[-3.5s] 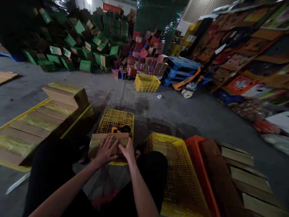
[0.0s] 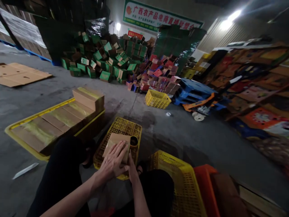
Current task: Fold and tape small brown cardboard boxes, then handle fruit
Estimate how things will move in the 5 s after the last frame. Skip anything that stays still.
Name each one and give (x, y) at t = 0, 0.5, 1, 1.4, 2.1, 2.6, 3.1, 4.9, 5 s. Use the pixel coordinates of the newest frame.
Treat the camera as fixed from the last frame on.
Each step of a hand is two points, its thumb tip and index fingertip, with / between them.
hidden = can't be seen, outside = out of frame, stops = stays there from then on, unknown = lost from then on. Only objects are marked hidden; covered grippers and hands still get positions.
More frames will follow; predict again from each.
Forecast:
small brown taped cardboard box: (117, 149) (126, 152) (126, 153) (127, 152) (127, 153) (128, 151) (126, 150) (119, 157) (119, 155)
left hand: (127, 165)/(128, 145) (136, 176)/(137, 151) (131, 173)/(137, 153) (126, 167)/(130, 146) (119, 163)/(119, 144) (114, 164)/(120, 144) (115, 161)/(119, 144) (103, 156)/(101, 148) (104, 156)/(102, 147)

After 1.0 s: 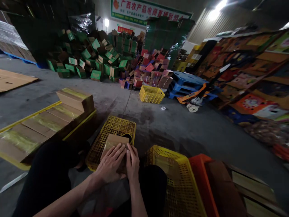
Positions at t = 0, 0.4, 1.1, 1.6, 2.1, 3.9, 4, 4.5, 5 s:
small brown taped cardboard box: (116, 151) (117, 150) (116, 151) (117, 148) (115, 147) (111, 156) stops
left hand: (122, 171)/(127, 150) (117, 165)/(120, 143) (109, 162)/(107, 143) (103, 164)/(108, 143) (105, 161)/(108, 142) (94, 156)/(92, 149) (95, 157)/(93, 148) (99, 158)/(96, 147) (97, 155)/(92, 146)
right hand: (129, 151)/(128, 143) (128, 150)/(128, 143) (127, 150)/(127, 142) (114, 157)/(116, 146) (110, 151)/(111, 140) unknown

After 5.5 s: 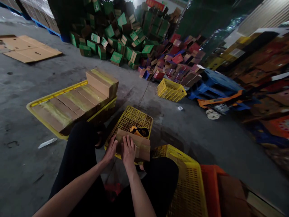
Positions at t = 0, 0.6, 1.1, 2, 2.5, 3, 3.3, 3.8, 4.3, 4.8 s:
left hand: (116, 140)/(117, 135) (113, 139)/(116, 136) (114, 141)/(116, 135) (125, 156)/(130, 147) (126, 156)/(131, 148) (128, 158)/(132, 149) (128, 158)/(131, 149) (122, 152)/(123, 143) (119, 146)/(115, 135) (116, 140)/(115, 134)
right hand: (123, 144)/(124, 136) (117, 146)/(117, 137) (115, 148)/(117, 139) (133, 158)/(134, 149) (135, 156)/(135, 148) (134, 157)/(136, 149) (136, 158)/(138, 150) (146, 160)/(149, 154) (150, 152)/(148, 150) (151, 151)/(147, 150)

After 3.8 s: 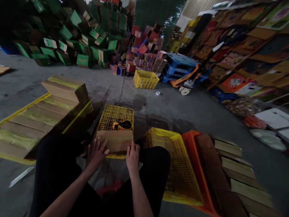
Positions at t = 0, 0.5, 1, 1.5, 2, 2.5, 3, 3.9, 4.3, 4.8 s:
left hand: (107, 149)/(106, 140) (102, 144)/(96, 136) (97, 140)/(97, 135) (98, 140)/(98, 134) (98, 140)/(98, 135) (97, 141)/(97, 135) (94, 137)/(98, 134) (97, 138)/(99, 134) (103, 142)/(101, 135) (121, 150)/(119, 139)
right hand: (130, 147)/(132, 140) (133, 138)/(133, 138) (135, 137)/(132, 138) (119, 144)/(122, 137) (105, 145)/(104, 137) (104, 142)/(103, 136) (98, 143)/(96, 135) (107, 147)/(106, 137) (123, 141)/(129, 134) (130, 138)/(133, 133)

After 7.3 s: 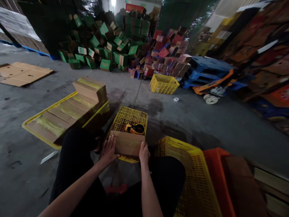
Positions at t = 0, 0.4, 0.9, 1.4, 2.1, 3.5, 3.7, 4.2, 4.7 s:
small brown taped cardboard box: (126, 144) (126, 144) (127, 143) (126, 144) (126, 145) (133, 142) (138, 144) stops
left hand: (118, 152)/(116, 138) (122, 154)/(117, 138) (118, 154)/(121, 140) (121, 153)/(120, 139) (113, 143)/(109, 137) (140, 160)/(144, 142) (149, 165)/(149, 143) (157, 163)/(153, 142) (154, 159)/(151, 138)
right hand: (144, 141)/(144, 142) (134, 146)/(141, 141) (125, 147)/(126, 138) (130, 150)/(135, 142) (142, 144)/(144, 143) unknown

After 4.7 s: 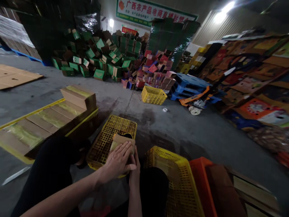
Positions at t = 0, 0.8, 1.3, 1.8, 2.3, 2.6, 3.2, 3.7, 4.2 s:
left hand: (136, 168)/(134, 146) (120, 165)/(118, 143) (118, 163)/(118, 144) (122, 166)/(121, 144) (123, 165)/(122, 143) (120, 161)/(126, 148) (124, 160)/(133, 148) (126, 164)/(136, 150) (124, 168)/(136, 152)
right hand: (132, 156)/(134, 147) (129, 154)/(130, 145) (123, 153)/(122, 145) (128, 154)/(127, 146) (133, 158)/(136, 149) (128, 153)/(134, 146) (135, 155)/(133, 149) (134, 157)/(133, 150) (135, 155)/(133, 150)

